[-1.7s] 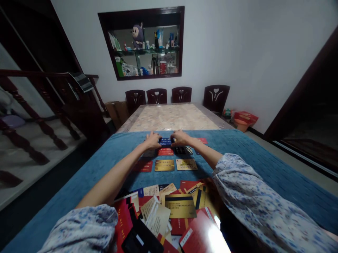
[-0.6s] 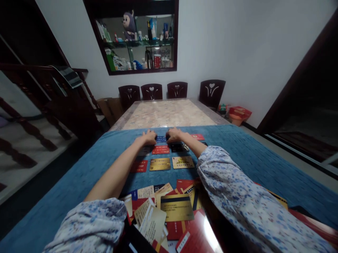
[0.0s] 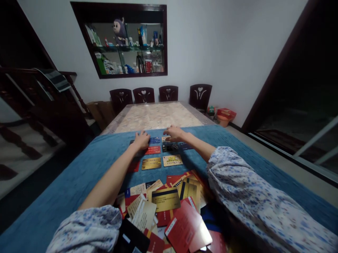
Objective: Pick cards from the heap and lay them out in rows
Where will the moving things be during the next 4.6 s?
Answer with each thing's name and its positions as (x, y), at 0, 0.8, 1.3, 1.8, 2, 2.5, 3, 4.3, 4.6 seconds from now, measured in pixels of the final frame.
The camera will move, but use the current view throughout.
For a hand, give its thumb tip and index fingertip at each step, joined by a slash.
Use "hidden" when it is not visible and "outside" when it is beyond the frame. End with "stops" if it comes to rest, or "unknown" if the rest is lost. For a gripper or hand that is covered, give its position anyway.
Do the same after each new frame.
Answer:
red card with pale lettering: hidden (223, 171) (223, 171) (223, 172) (224, 171) (224, 168) (225, 164) stops
left hand: (146, 144)/(150, 140) (172, 148)/(177, 143) (205, 170)/(210, 166) (210, 175)/(215, 174) (210, 174)/(214, 173) (212, 169)/(214, 171) (214, 160)/(218, 162) (212, 166)/(218, 157) (212, 166)/(217, 159)
right hand: (166, 140)/(163, 135) (213, 148)/(210, 151) (237, 172)/(234, 173) (236, 179)/(230, 177) (236, 179)/(229, 177) (240, 178)/(228, 172) (236, 168)/(229, 164) (234, 169)/(230, 156) (233, 170)/(228, 156)

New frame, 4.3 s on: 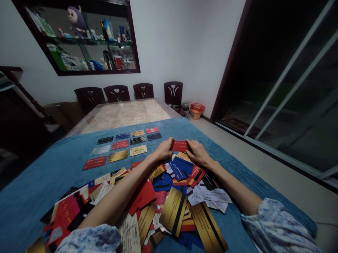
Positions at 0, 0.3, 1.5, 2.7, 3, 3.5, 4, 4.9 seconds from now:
red card with pale lettering: (180, 145) (180, 147) (172, 149) (122, 150) (116, 148) stops
left hand: (171, 151)/(175, 143) (171, 151)/(175, 145) (164, 153)/(167, 147) (117, 156)/(121, 149) (111, 154)/(115, 149) stops
right hand: (187, 150)/(184, 141) (186, 151)/(183, 141) (178, 155)/(178, 148) (133, 152)/(135, 149) (128, 151)/(130, 147) (127, 150)/(129, 146) (128, 149)/(129, 146) (129, 147)/(128, 145)

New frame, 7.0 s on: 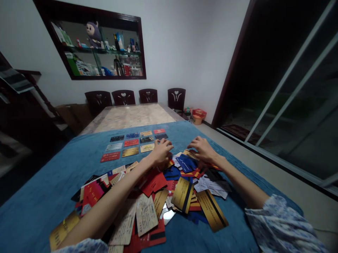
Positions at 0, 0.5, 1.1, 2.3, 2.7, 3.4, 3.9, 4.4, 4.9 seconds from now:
blue card with white lettering: (186, 163) (186, 163) (188, 161) (189, 151) (189, 149) (191, 147) (191, 148) (189, 148) (187, 147)
left hand: (169, 155)/(175, 150) (183, 162)/(186, 160) (181, 162)/(185, 160) (179, 151)/(184, 151) (180, 150)/(184, 151) (181, 150)/(185, 152) (183, 149)/(189, 143) (179, 150)/(185, 144) (178, 150)/(182, 144)
right hand: (189, 151)/(187, 150) (193, 159)/(191, 155) (192, 166)/(189, 159) (196, 154)/(191, 150) (195, 153)/(193, 149) (196, 147)/(194, 146) (194, 147)/(190, 146) (194, 150)/(190, 145) (194, 152)/(190, 143)

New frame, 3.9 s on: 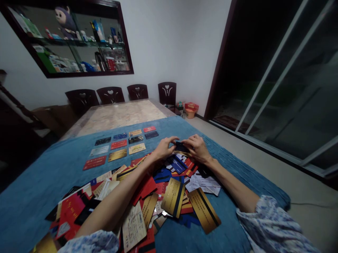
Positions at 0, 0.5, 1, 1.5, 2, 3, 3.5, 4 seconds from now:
blue card with white lettering: (181, 145) (179, 146) (178, 145) (178, 146) (178, 147) (169, 145) (150, 143) (129, 143)
left hand: (173, 147)/(179, 140) (170, 148)/(175, 142) (168, 149)/(173, 142) (170, 151)/(174, 143) (170, 152)/(172, 148) (162, 150)/(162, 146) (145, 150)/(145, 146) (123, 150)/(125, 147)
right hand: (184, 144)/(180, 143) (185, 147)/(180, 142) (185, 149)/(181, 140) (184, 150)/(182, 141) (185, 152)/(183, 145) (176, 150)/(173, 143) (158, 148)/(156, 144) (138, 147)/(139, 143)

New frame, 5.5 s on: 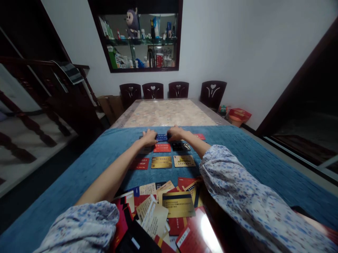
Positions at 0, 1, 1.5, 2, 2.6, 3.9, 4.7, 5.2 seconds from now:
left hand: (156, 141)/(157, 139) (155, 142)/(157, 140) (155, 142)/(157, 139) (160, 140)/(163, 136) (183, 146)/(183, 148) (239, 182)/(245, 187) (243, 177)/(248, 178) (238, 168)/(246, 171)
right hand: (169, 142)/(168, 137) (170, 140)/(168, 138) (170, 140)/(169, 137) (187, 137)/(183, 136) (227, 155)/(223, 156) (274, 204)/(268, 195) (280, 190)/(279, 199) (279, 190)/(276, 188)

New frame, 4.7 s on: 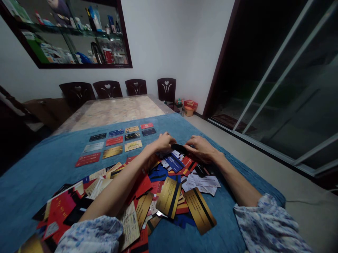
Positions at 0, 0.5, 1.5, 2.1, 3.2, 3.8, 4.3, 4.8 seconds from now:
gold card with dark lettering: (180, 148) (181, 143) (182, 140) (178, 140) (176, 144) (175, 143) (177, 141) (171, 139)
left hand: (171, 146)/(176, 146) (170, 142)/(175, 142) (172, 143)/(175, 144) (173, 139)/(177, 141) (167, 147)/(169, 148) (167, 147)/(169, 141) (167, 146)/(171, 139) (162, 145)/(165, 138)
right hand: (185, 146)/(187, 152) (189, 147)/(189, 147) (188, 138)/(183, 137) (183, 144)/(179, 138) (184, 143)/(180, 139) (184, 145)/(179, 138) (183, 145)/(180, 136) (178, 143)/(175, 135)

